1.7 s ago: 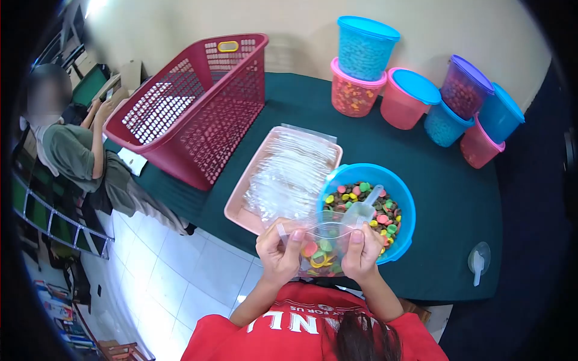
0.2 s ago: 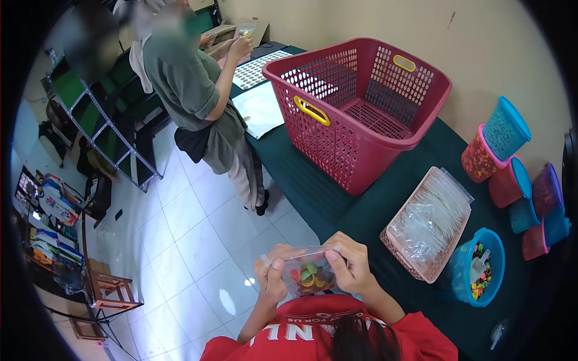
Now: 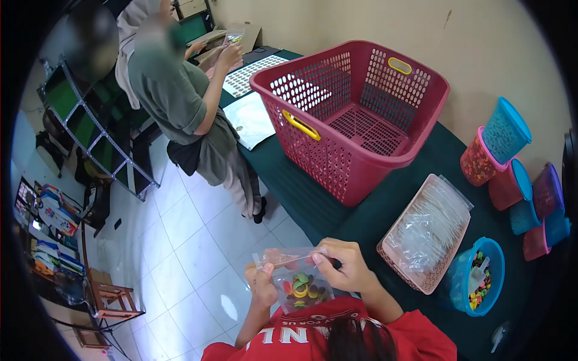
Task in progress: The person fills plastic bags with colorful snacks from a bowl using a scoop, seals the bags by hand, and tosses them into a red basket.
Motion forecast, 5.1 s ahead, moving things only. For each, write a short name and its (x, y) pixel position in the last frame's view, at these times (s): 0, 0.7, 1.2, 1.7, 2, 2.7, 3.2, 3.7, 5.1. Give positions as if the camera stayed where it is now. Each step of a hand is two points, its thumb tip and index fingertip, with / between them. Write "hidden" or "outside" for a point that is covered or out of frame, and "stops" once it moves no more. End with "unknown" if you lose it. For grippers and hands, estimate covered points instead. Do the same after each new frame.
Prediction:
clear plastic zip bag: (299, 281) (342, 141) hidden hidden hidden hidden hidden hidden hidden
clear plastic zip bag: hidden hidden (437, 244) (443, 264) (465, 300) (493, 292) (499, 283) (492, 284) (468, 292)
left hand: (268, 267)/(284, 255) (287, 231)/(291, 225) (341, 269)/(344, 258) (421, 302)/(426, 299) (461, 313)/(457, 312) (491, 315)/(494, 310) (481, 272)/(486, 255) (477, 264)/(474, 263) (460, 310)/(476, 277)
right hand: (316, 257)/(314, 261) (431, 191)/(439, 181) (433, 251)/(450, 249) (448, 276)/(452, 266) (455, 328)/(473, 301) (497, 305)/(501, 297) (500, 303)/(503, 295) (496, 301)/(497, 294) (486, 273)/(485, 263)

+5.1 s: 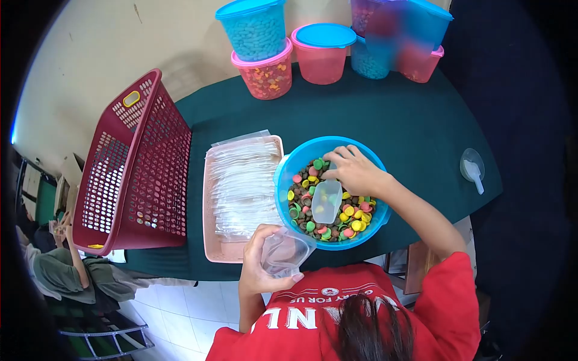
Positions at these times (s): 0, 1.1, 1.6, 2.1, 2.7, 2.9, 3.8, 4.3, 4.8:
clear plastic scoop: (327, 198) (320, 185) (332, 206) (332, 189) (334, 183) (331, 188) (334, 213) (345, 180) (346, 173)
clear plastic zip bag: (285, 254) (290, 244) (289, 244) (281, 233) (300, 220) (300, 219) (294, 232) (284, 234) (289, 222)
left hand: (299, 276)/(281, 229) (306, 271)/(288, 219) (306, 271)/(288, 217) (303, 255)/(274, 207) (326, 235)/(294, 187) (327, 236)/(293, 186) (318, 253)/(287, 204) (310, 258)/(276, 205) (318, 244)/(281, 189)
right hand: (342, 175)/(325, 170) (339, 178)/(333, 174) (349, 197)/(337, 194) (358, 182)/(346, 174) (369, 164)/(358, 159) (367, 169)/(353, 168) (352, 211)/(344, 204) (368, 181)/(360, 168) (376, 165)/(364, 152)

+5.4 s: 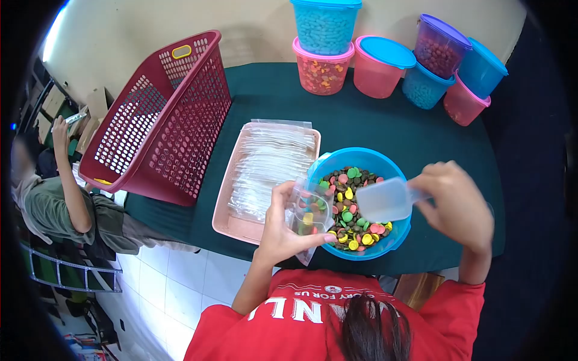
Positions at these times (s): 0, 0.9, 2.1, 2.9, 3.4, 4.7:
clear plastic scoop: (387, 199) (369, 219) stops
clear plastic zip bag: (310, 216) (325, 239) (245, 261) (157, 227) hidden (204, 140)
left hand: (335, 242)/(301, 183) (303, 227)/(305, 221) (205, 258)/(207, 254) (100, 269)/(96, 262) (120, 198)/(98, 185) (258, 203)/(237, 203)
right hand: (419, 207)/(411, 193) (348, 229)/(338, 225) (215, 255)/(215, 253) (180, 241)/(179, 236) (246, 246)/(243, 241) (356, 258)/(352, 254)

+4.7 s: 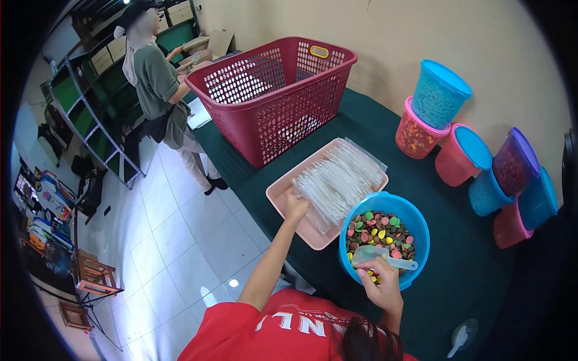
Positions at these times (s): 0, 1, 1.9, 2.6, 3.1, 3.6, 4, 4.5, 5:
clear plastic zip bag: (313, 209) (370, 228) (396, 253) (389, 244) (391, 240) (387, 241) (369, 252) (363, 253) (355, 256)
left hand: (311, 199)/(295, 189) (352, 244)/(338, 226) (387, 269)/(392, 257) (381, 213)/(381, 191) (366, 209)/(366, 202) (346, 210)/(345, 221) (380, 280)/(401, 224) (371, 275)/(386, 234) (358, 282)/(363, 237)
right hand: (361, 272)/(361, 268) (371, 262)/(387, 237) (396, 263)/(401, 272) (394, 277)/(397, 269) (402, 261)/(402, 248) (412, 248)/(414, 229) (395, 254)/(391, 234) (394, 253)/(390, 227) (386, 263)/(392, 256)

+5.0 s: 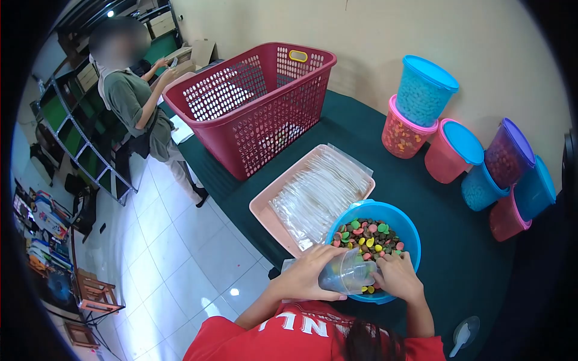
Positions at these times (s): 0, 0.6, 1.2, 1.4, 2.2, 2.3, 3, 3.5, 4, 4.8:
clear plastic scoop: (368, 270) (360, 241) (367, 261) (368, 265) (393, 236) (377, 239) (392, 232) (371, 262) (377, 265) (379, 232)
clear plastic zip bag: (338, 273) (335, 272) (334, 274) (321, 261) (380, 250) (371, 248) (360, 235) (367, 238) (363, 237) (370, 247)
left hand: (342, 298)/(345, 252) (341, 296)/(346, 252) (336, 300)/(344, 251) (324, 304)/(336, 239) (385, 269)/(381, 223) (383, 269)/(380, 223) (374, 258)/(357, 213) (379, 262)/(365, 213) (377, 263)/(361, 213) (382, 267)/(374, 218)
right hand: (374, 274)/(381, 265) (375, 241)/(376, 238) (377, 256)/(382, 259) (383, 253)/(386, 258) (416, 229)/(424, 228) (403, 241)/(409, 235) (405, 244)/(408, 240) (384, 257)/(389, 255) (397, 253)/(398, 260) (409, 233)/(415, 229)

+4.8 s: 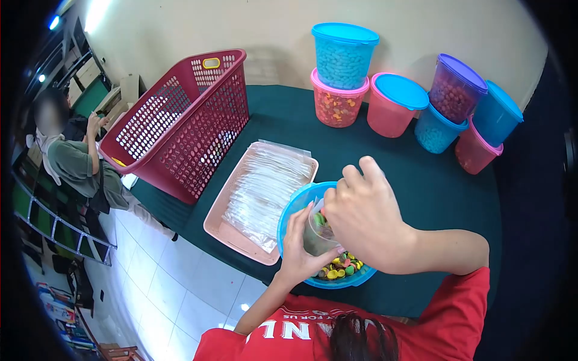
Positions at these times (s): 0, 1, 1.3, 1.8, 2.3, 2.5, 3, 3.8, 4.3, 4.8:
clear plastic scoop: (323, 217) (344, 233) stops
clear plastic zip bag: (319, 235) (298, 271) (284, 279) (228, 269) (171, 233) (152, 220) (117, 196) hidden hidden hidden
left hand: (341, 250)/(312, 205) (269, 271)/(275, 240) (256, 271)/(259, 263) (208, 263)/(210, 260) (172, 227)/(171, 221) (150, 216)/(153, 210) (94, 210)/(96, 197) (170, 209)/(162, 190) (216, 224)/(218, 214) (220, 225)/(220, 214)
right hand: (349, 212)/(355, 206) (310, 254)/(300, 238) (310, 257)/(295, 253) (235, 256)/(235, 250) (174, 226)/(177, 219) (156, 212)/(156, 208) (137, 202)/(143, 182) (232, 216)/(237, 200) (244, 236)/(249, 227) (244, 211)/(248, 208)

